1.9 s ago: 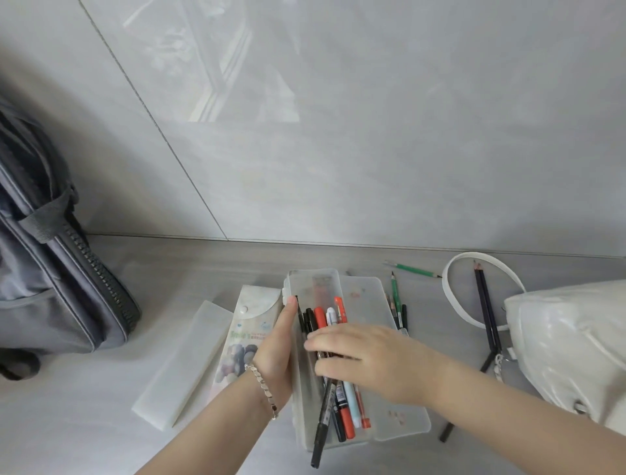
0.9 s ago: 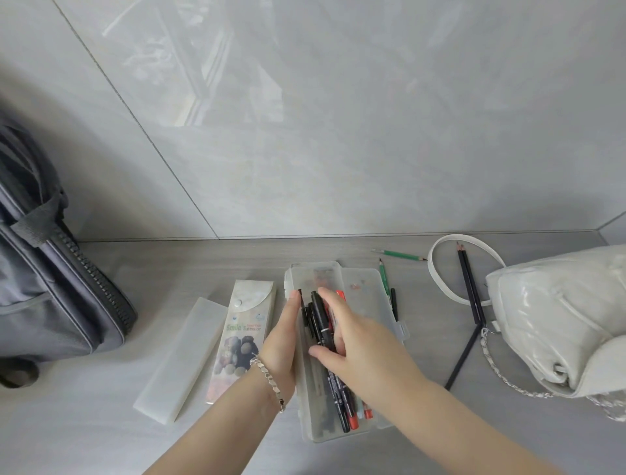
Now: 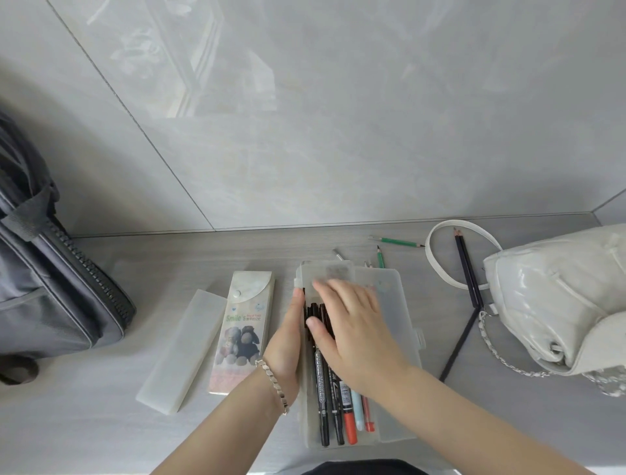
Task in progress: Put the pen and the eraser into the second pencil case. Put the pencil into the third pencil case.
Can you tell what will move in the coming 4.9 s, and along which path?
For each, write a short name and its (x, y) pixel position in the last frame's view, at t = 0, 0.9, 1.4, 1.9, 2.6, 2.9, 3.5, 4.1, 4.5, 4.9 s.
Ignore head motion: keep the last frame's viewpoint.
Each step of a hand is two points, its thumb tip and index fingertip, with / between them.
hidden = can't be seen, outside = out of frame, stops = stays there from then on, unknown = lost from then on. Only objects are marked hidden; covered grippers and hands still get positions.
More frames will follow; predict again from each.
clear pencil case with stickers: (350, 353) (342, 341) (331, 341) (306, 335) (202, 328) (193, 324) stops
black marker pen: (332, 377) (311, 365) hidden hidden hidden hidden hidden hidden hidden hidden
plain frosted pencil case: (183, 351) (183, 351) (183, 351) (183, 351) (146, 307) (181, 317) (337, 340) (311, 331) (317, 336) (325, 326)
bunch of black and wooden pencils: (387, 297) (387, 297) (387, 297) (387, 297) (387, 297) (387, 297) (385, 295) (383, 293) (383, 300) (344, 326)
left hand: (304, 289)/(328, 293) (280, 285)/(322, 302) (327, 311)/(326, 302) (283, 305)/(293, 298) (169, 302)/(134, 293) (205, 305)/(184, 296) (318, 322)/(329, 315) (308, 316)/(297, 303) (316, 322)/(304, 308) (327, 319)/(310, 300)
right hand: (311, 313)/(315, 287) (411, 281)/(385, 294) (319, 328)/(334, 295) (317, 327)/(323, 315) (208, 313)/(224, 317) (228, 284)/(239, 282) (379, 274)/(343, 291) (380, 305)/(397, 296) (379, 306)/(386, 316) (333, 325)/(330, 341)

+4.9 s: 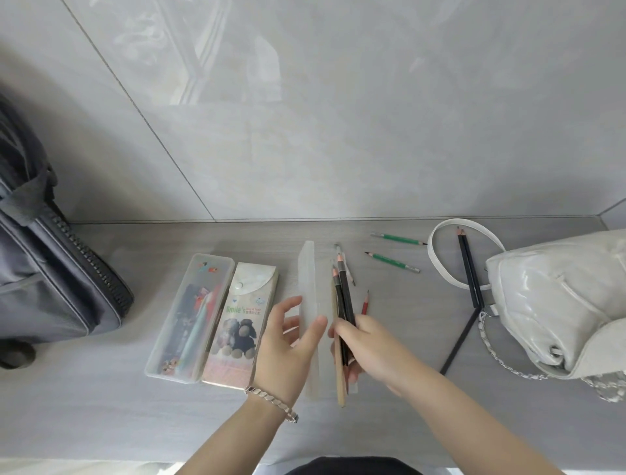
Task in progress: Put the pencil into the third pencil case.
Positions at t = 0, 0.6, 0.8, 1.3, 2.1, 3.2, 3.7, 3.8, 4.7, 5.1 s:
plain frosted pencil case: (323, 323) (331, 320) (324, 319) (328, 322) (328, 323) (325, 314) (338, 310) (347, 308) (346, 299) (344, 310)
bunch of black and wooden pencils: (342, 323) (325, 321) (315, 319) (326, 325) (326, 331) (322, 322) (349, 323) (354, 322) (350, 309) (352, 331)
pair of dark navy pencils: (471, 268) (471, 268) (471, 268) (471, 268) (471, 268) (471, 268) (471, 268) (471, 268) (399, 271) (350, 299)
left hand: (325, 316)/(309, 296) (322, 315)/(308, 298) (323, 309)/(302, 294) (323, 314)/(308, 296) (318, 312)/(305, 299) (314, 307)/(306, 290) (323, 301)/(314, 293) (333, 296)/(323, 285) (353, 298)/(330, 277) (337, 304)/(325, 288)
right hand: (331, 322)/(328, 338) (340, 302)/(343, 327) (362, 295)/(358, 265) (323, 288)/(322, 271) (319, 308)/(331, 295) (316, 327)/(308, 303) (338, 348)/(338, 344) (350, 337)/(344, 334) (388, 247)/(383, 259) (339, 281)/(338, 294)

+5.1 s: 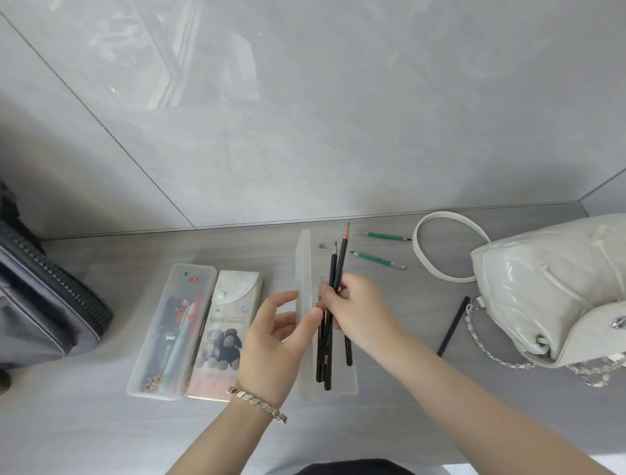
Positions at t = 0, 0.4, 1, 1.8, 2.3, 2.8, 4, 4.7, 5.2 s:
plain frosted pencil case: (323, 318) (319, 322) (320, 321) (325, 314) (332, 324) (328, 329) (286, 309) (285, 294) (297, 303)
bunch of black and wooden pencils: (335, 338) (339, 345) (335, 342) (334, 322) (344, 332) (337, 339) (294, 314) (294, 295) (307, 319)
pair of dark navy pencils: (333, 304) (321, 315) (318, 329) (318, 323) (325, 333) (325, 341) (273, 312) (270, 290) (281, 307)
black pencil: (452, 329) (452, 329) (452, 329) (452, 329) (416, 337) (318, 350) (247, 297) (224, 280) (222, 307)
red pencil: (356, 315) (356, 315) (356, 315) (356, 315) (356, 315) hidden (343, 270) (335, 235) (318, 276)
short silver pencil: (323, 256) (323, 256) (323, 256) (323, 256) (323, 256) (323, 256) (323, 256) (326, 259) (321, 308)
left hand: (319, 310)/(306, 295) (315, 312)/(303, 298) (316, 312)/(302, 300) (314, 302)/(303, 293) (325, 309)/(313, 302) (318, 318)/(309, 307) (279, 294)/(267, 289) (287, 302)/(265, 286) (289, 309)/(273, 289)
right hand: (322, 285)/(322, 299) (309, 306)/(323, 314) (308, 307)/(316, 279) (389, 303)/(390, 288) (407, 324)/(421, 300) (309, 314)/(316, 283) (347, 277)/(348, 282) (325, 250)/(325, 258) (305, 292)/(316, 292)

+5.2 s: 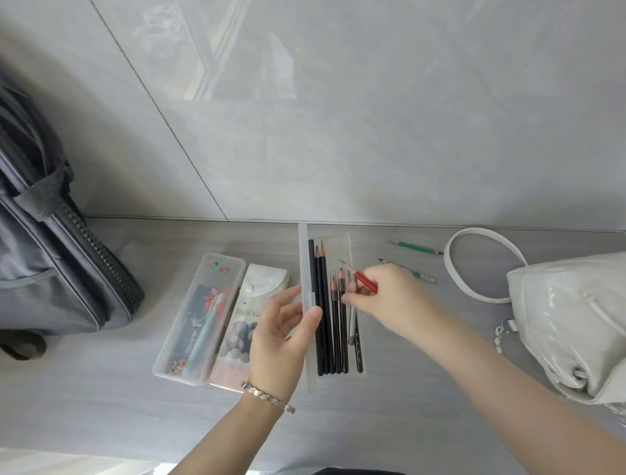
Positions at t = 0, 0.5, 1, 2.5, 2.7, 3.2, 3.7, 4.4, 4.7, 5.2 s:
plain frosted pencil case: (333, 306) (335, 307) (340, 300) (330, 305) (333, 308) (361, 325) (361, 326) (310, 326) (295, 341) (304, 321)
bunch of black and wooden pencils: (341, 323) (346, 325) (352, 320) (338, 323) (342, 328) (368, 352) (367, 349) hidden hidden hidden
pair of dark navy pencils: (325, 309) (327, 312) (336, 305) (324, 312) (328, 316) (356, 331) (354, 331) hidden hidden hidden
black pencil: (316, 307) (321, 311) (331, 303) (319, 308) (324, 313) hidden hidden hidden hidden hidden
red pencil: (366, 282) (386, 298) (362, 298) (351, 319) (354, 320) (385, 373) (383, 346) hidden hidden hidden
short silver pencil: (351, 313) (351, 332) hidden hidden hidden hidden hidden hidden hidden hidden
short green pencil with metal end: (411, 272) (411, 272) (411, 272) (393, 310) (371, 316) (375, 348) (363, 348) hidden hidden hidden
short green pencil: (416, 247) (416, 247) (416, 247) (369, 289) (357, 301) (381, 315) (372, 334) hidden hidden hidden
left hand: (325, 310)/(309, 289) (323, 303)/(312, 287) (330, 294)/(320, 283) (323, 299)/(310, 285) (326, 304)/(312, 288) (360, 318)/(347, 303) (356, 316)/(345, 302) (332, 348)/(308, 290) (322, 358)/(289, 302) (321, 328)/(307, 286)
right hand: (337, 296)/(348, 297) (377, 262)/(360, 261) (345, 300)/(350, 267) (354, 299)/(350, 303) (341, 308)/(340, 326) (372, 302)/(360, 305) (346, 333)/(363, 298) (309, 325)/(314, 351) (289, 341)/(305, 367) (382, 328)/(379, 339)

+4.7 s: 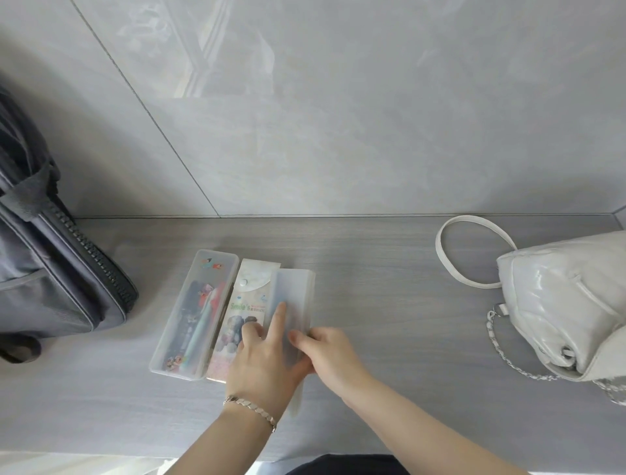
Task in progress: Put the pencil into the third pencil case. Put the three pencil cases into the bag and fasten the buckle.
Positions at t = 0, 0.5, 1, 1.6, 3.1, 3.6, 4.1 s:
plain frosted pencil case: (290, 331) (299, 313) (298, 320) stops
white quilted mini backpack: (567, 304) (567, 304) (567, 304) (544, 295) (406, 310) (407, 309) (411, 275)
left hand: (317, 348)/(283, 294) (317, 319)/(301, 279) (438, 322)/(421, 308) (533, 324)/(531, 325) (381, 314)/(366, 331) (386, 320)/(370, 341) (387, 315)/(395, 275)
right hand: (284, 332)/(300, 357) (376, 317)/(373, 328) (544, 285)/(552, 296) (567, 301)/(609, 303) (419, 332)/(417, 340) (419, 341)/(408, 313) (454, 370)/(437, 374)

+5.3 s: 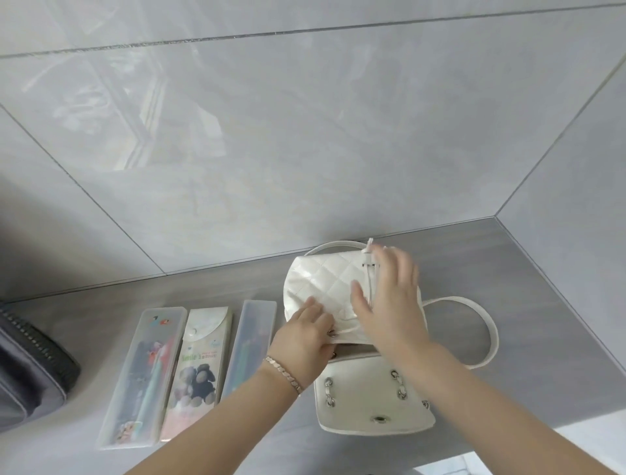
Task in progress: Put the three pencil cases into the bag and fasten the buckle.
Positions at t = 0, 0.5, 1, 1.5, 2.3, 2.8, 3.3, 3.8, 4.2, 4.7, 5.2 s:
clear pencil case with stickers: (143, 376) (143, 376) (143, 376) (143, 376) (158, 330) (358, 289) (347, 322) (370, 319) (369, 319) (347, 324) (347, 324)
plain frosted pencil case: (248, 353) (248, 353) (248, 353) (248, 353) (248, 353) (248, 353) (248, 353) (248, 353) (248, 353) (249, 350) (291, 271)
white quilted mini backpack: (352, 313) (371, 291) (358, 315) (360, 322) (357, 317) (382, 352) (370, 336) (367, 333) (366, 327) (360, 330) (365, 328)
left hand: (324, 342)/(324, 342) (342, 242)/(325, 253) (307, 247)/(317, 247) (325, 269)/(345, 269) (190, 317)/(162, 299) (351, 282)/(341, 272) (298, 322)/(325, 284) (290, 329)/(319, 284) (302, 326)/(331, 285) (276, 362)/(246, 334) (318, 281)/(278, 230)
right hand: (351, 279)/(363, 247) (368, 302)/(359, 294) (402, 388)/(395, 370) (335, 300)/(343, 298) (323, 279)/(321, 277) (357, 243)/(353, 245) (360, 324)/(347, 293) (324, 340)/(315, 308) (325, 336)/(310, 313) (338, 293)/(333, 301) (328, 238)/(310, 278)

